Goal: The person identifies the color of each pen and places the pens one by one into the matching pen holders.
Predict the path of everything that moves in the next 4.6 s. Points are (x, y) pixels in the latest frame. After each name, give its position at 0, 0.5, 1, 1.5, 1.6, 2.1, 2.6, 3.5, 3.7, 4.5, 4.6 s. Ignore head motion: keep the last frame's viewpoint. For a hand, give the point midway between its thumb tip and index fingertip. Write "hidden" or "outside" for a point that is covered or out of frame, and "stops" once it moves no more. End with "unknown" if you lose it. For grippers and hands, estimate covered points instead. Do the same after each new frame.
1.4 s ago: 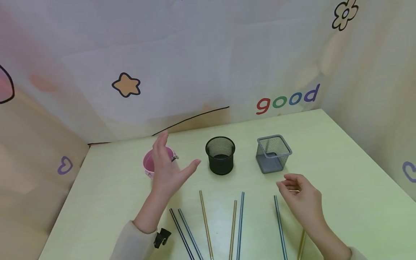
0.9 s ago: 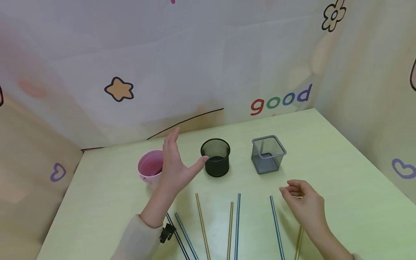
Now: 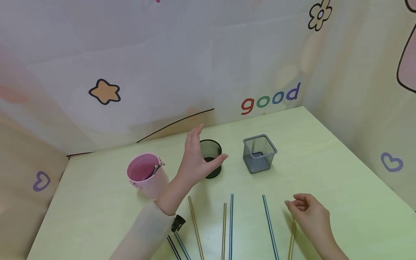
yellow pencil: (293, 233) (293, 233) (293, 233) (293, 232) (292, 231) (291, 232) (293, 232) (298, 229) (298, 223) (304, 186) (304, 181)
left hand: (216, 139) (227, 138) (241, 141) (249, 143) (250, 144) (251, 145) (254, 146) stops
right hand: (287, 195) (289, 202) (291, 207) (290, 210) (290, 210) (290, 212) (292, 212) (295, 207) (296, 202) (307, 172) (307, 168)

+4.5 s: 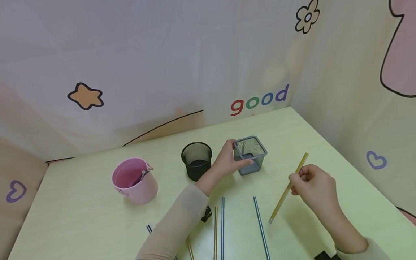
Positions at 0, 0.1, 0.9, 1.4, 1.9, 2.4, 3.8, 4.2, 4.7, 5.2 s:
yellow pencil: (289, 188) (289, 183) (281, 152) (279, 147) (273, 153) (264, 155) stops
right hand: (293, 174) (292, 170) (285, 144) (284, 141) (278, 146) (269, 151) (260, 168) (244, 184) (229, 205) (216, 224)

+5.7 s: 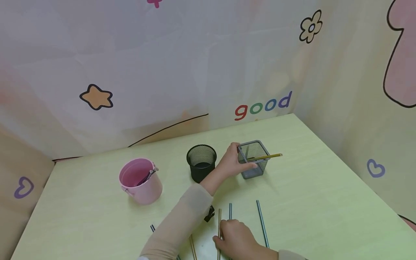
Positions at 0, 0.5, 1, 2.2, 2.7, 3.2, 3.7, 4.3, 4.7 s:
yellow pencil: (219, 240) (224, 239) (229, 236) (260, 205) (270, 184) (277, 166) (273, 155) (265, 158) (261, 159)
right hand: (220, 231) (227, 229) (230, 227) (261, 192) (273, 177) (280, 161) (278, 153) (267, 157) (262, 158)

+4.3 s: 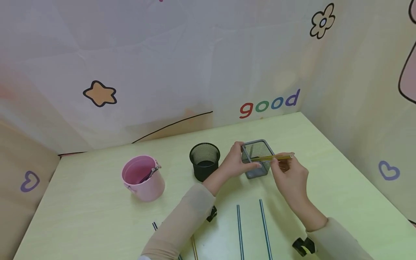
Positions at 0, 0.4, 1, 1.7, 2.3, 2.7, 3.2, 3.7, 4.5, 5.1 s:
left hand: (252, 152) (251, 152) (251, 152) (250, 151) (249, 150) (245, 149) (231, 144) (219, 145) (207, 152) (205, 153)
right hand: (272, 157) (267, 158) (264, 161) (263, 167) (264, 173) (262, 179) (260, 189) (261, 201) (262, 213) (263, 215)

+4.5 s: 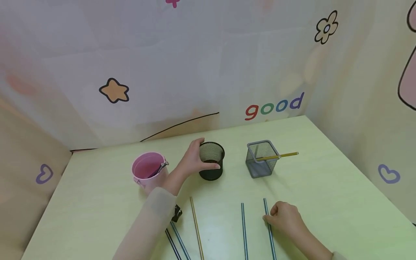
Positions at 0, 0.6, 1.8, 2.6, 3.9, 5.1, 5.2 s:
blue pencil: (270, 232) (272, 233) (272, 231) (269, 214) (253, 163) (226, 160) (224, 159)
right hand: (266, 211) (267, 212) (267, 211) (265, 192) (257, 159) (236, 158) (235, 157)

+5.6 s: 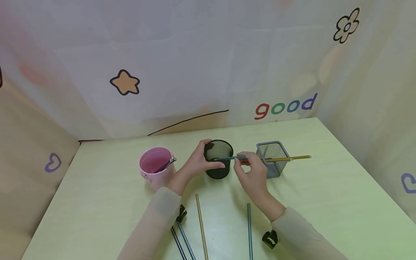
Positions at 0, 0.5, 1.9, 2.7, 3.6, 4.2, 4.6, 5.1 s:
blue pencil: (250, 236) (250, 236) (250, 236) (250, 236) (256, 234) (258, 227) (263, 220) (267, 200)
right hand: (237, 156) (232, 157) (241, 185) (253, 208) (252, 209) (252, 199) (255, 192) (266, 175)

